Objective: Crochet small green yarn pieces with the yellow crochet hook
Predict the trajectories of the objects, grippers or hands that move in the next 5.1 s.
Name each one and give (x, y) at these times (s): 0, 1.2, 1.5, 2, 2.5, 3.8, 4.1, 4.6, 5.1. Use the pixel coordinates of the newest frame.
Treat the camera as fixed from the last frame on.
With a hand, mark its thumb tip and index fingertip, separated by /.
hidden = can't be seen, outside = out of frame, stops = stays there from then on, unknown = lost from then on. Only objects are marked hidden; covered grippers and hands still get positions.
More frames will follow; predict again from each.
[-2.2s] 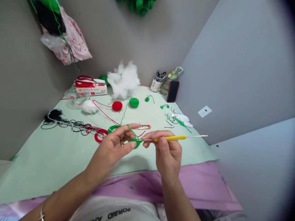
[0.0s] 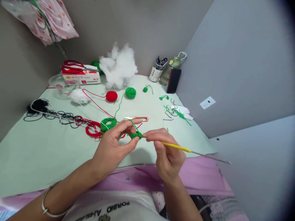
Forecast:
yellow crochet hook: (175, 146) (173, 133) (167, 136) (175, 135) (178, 139) (170, 134) (172, 132) (163, 163) (172, 138)
small green crochet piece: (136, 135) (137, 139) (143, 139) (140, 137) (141, 137) (142, 140) (141, 140) (141, 138) (144, 139)
left hand: (139, 137)/(144, 123) (141, 135)/(147, 122) (146, 138)/(150, 123) (143, 137)/(146, 122) (144, 135)/(147, 123) (146, 142)/(147, 123) (146, 141)/(148, 126) (143, 138)/(147, 123) (145, 135)/(148, 123)
right hand: (155, 140)/(148, 138) (163, 130)/(154, 134) (157, 132)/(150, 133) (163, 133)/(154, 133) (163, 136)/(155, 135) (159, 132)/(151, 132) (163, 132)/(155, 135) (147, 146)/(139, 141) (161, 134)/(154, 135)

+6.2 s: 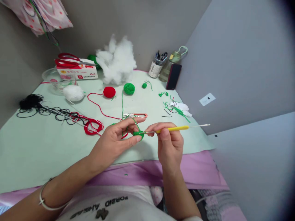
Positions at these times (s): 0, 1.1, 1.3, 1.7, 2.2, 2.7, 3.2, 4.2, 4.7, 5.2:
yellow crochet hook: (173, 129) (150, 160) (172, 137) (170, 131) (167, 129) (171, 141) (167, 133) (169, 130) (171, 128) (149, 162)
small green crochet piece: (139, 134) (137, 135) (135, 136) (140, 140) (142, 139) (136, 136) (141, 138) (145, 137) (139, 138) (140, 133)
right hand: (163, 128)/(154, 131) (144, 138)/(137, 133) (155, 133)/(149, 131) (160, 130)/(153, 132) (160, 127)/(153, 131) (153, 138)/(145, 137) (156, 130)/(148, 131) (158, 128)/(153, 127) (162, 128)/(154, 131) (143, 140)/(136, 136)

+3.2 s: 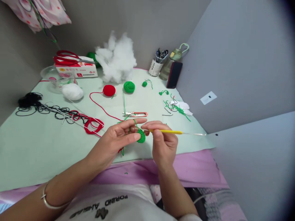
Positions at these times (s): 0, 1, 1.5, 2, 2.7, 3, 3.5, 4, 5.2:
yellow crochet hook: (168, 131) (170, 128) (172, 126) (148, 160) (170, 123) (162, 130) (186, 126) (203, 122) (171, 131)
small green crochet piece: (141, 136) (145, 135) (139, 137) (140, 131) (135, 136) (140, 136) (182, 133) (194, 133) (146, 137)
loose coil of green yarn: (123, 136) (123, 136) (123, 136) (123, 136) (123, 136) (114, 133) (95, 127) (63, 96) (61, 103)
left hand: (142, 131)/(145, 118) (144, 136)/(150, 121) (139, 135)/(147, 121) (141, 130)/(143, 116) (139, 132)/(147, 123) (144, 136)/(147, 121) (105, 90)/(102, 99) (88, 72)/(89, 69) (152, 140)/(154, 117)
right hand: (156, 128)/(148, 129) (158, 126)/(153, 126) (162, 126)/(154, 129) (143, 139)/(135, 134) (163, 122)/(155, 126) (152, 127)/(145, 128) (192, 116)/(186, 122) (206, 119)/(197, 124) (162, 128)/(155, 129)

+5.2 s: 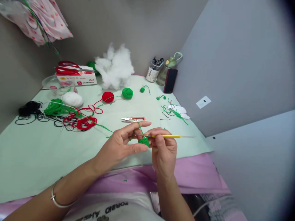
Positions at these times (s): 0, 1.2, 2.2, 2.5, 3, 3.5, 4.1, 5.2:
yellow crochet hook: (167, 136) (170, 138) (170, 140) (163, 138) (167, 132) (153, 169) (168, 138) (167, 132)
small green crochet piece: (144, 142) (136, 141) (134, 136) (140, 142) (137, 141) (135, 136) (139, 141) (138, 139)
left hand: (149, 145)/(150, 123) (138, 138)/(143, 125) (138, 131)/(143, 124) (142, 138)/(146, 124) (141, 140)/(144, 126) (136, 136)/(144, 124) (141, 136)/(144, 124) (142, 139)/(144, 124)
right hand: (158, 134)/(152, 134) (156, 136)/(148, 136) (153, 136)/(147, 133) (150, 133)/(144, 132) (158, 132)/(149, 134) (142, 147)/(134, 143) (156, 135)/(150, 135) (161, 130)/(153, 133)

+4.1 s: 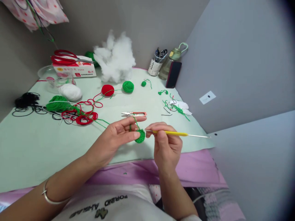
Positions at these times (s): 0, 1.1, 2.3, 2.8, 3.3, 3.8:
yellow crochet hook: (171, 133) (171, 127) (178, 134) (172, 132) (176, 137) (147, 160)
small green crochet piece: (140, 136) (139, 134) (135, 130) (140, 134) (137, 133) (140, 132)
right hand: (159, 130)/(152, 129) (164, 125)/(156, 128) (163, 131)/(154, 130) (160, 129)/(151, 126) (160, 132)/(151, 131) (142, 139)/(134, 135)

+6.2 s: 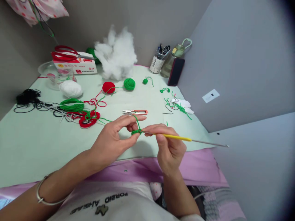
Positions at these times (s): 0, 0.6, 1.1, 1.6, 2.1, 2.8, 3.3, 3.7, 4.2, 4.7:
yellow crochet hook: (175, 137) (178, 139) (174, 127) (170, 130) (171, 126) (176, 145) (162, 161) (177, 139) (165, 162) (170, 147)
small green crochet piece: (137, 132) (137, 131) (137, 136) (143, 136) (143, 138) (138, 134) (136, 129) stops
left hand: (140, 132)/(146, 126) (142, 128)/(146, 117) (144, 131)/(149, 118) (147, 134)/(150, 119) (145, 137)/(152, 121) (137, 135)/(141, 135) (136, 130)/(142, 132) (139, 130)/(145, 127) (142, 125)/(144, 115) (141, 128)/(139, 106)
right hand: (157, 134)/(149, 132) (162, 133)/(154, 130) (166, 125)/(158, 127) (160, 128)/(153, 127) (166, 124)/(159, 128) (157, 139)/(148, 137) (147, 142)/(139, 138) (158, 135)/(150, 134) (148, 142)/(143, 136) (149, 138)/(144, 133)

